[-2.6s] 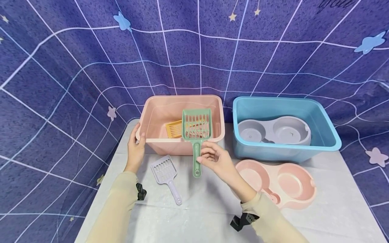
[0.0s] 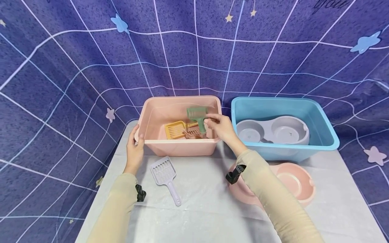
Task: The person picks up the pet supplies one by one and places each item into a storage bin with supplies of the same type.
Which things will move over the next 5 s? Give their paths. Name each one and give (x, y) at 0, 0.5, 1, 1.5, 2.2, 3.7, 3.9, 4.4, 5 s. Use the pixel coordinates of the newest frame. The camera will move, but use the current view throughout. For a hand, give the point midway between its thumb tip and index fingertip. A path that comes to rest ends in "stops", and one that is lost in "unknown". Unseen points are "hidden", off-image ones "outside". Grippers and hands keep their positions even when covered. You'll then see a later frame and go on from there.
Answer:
green litter scoop: (199, 117) (195, 129) stops
right hand: (201, 118) (203, 119) (204, 121) (203, 131) (198, 149) (188, 170) (187, 173) (180, 181) (175, 182)

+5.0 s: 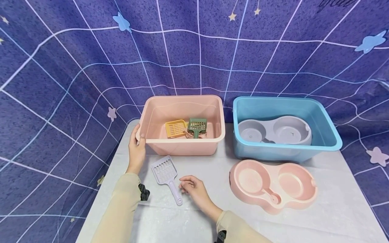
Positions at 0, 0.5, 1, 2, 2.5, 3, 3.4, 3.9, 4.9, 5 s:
right hand: (177, 182) (174, 183) (172, 183) (170, 187) (168, 187) (170, 188) (172, 188) (173, 188) (177, 187) (177, 187)

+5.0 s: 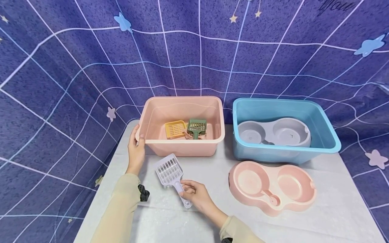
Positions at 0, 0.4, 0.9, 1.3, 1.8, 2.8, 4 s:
lavender litter scoop: (173, 179) (173, 178) (173, 178) (173, 177) (173, 175) (174, 164) (173, 156)
right hand: (176, 188) (176, 188) (177, 188) (178, 189) (178, 188) (179, 177) (177, 169)

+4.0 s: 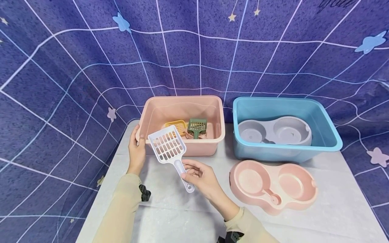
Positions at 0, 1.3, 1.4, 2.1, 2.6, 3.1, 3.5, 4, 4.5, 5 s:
lavender litter scoop: (173, 156) (176, 141) (177, 140) (185, 127) (186, 120) (185, 117) (187, 115) (189, 112) (189, 112) (188, 115)
right hand: (178, 168) (181, 154) (182, 152) (188, 139) (189, 131) (188, 127) (190, 124) (191, 121) stops

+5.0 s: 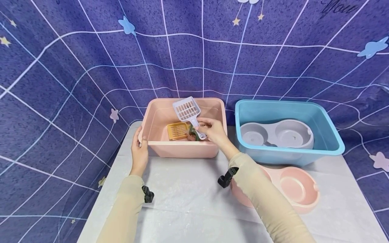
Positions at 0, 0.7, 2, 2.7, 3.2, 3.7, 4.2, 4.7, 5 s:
lavender litter scoop: (191, 117) (178, 134) stops
right hand: (192, 123) (193, 123) (198, 121) (201, 125) (205, 128) (211, 133) (218, 138) (238, 140) (243, 142)

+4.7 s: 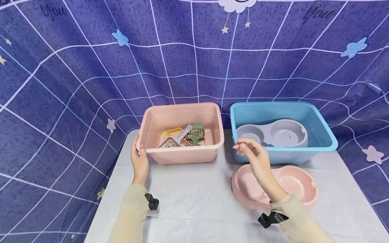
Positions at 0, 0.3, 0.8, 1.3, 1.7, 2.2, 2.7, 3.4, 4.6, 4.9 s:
right hand: (234, 142) (240, 144) (250, 145) (259, 146) (268, 148) (277, 147) (291, 147) (317, 148) (340, 145) (343, 145)

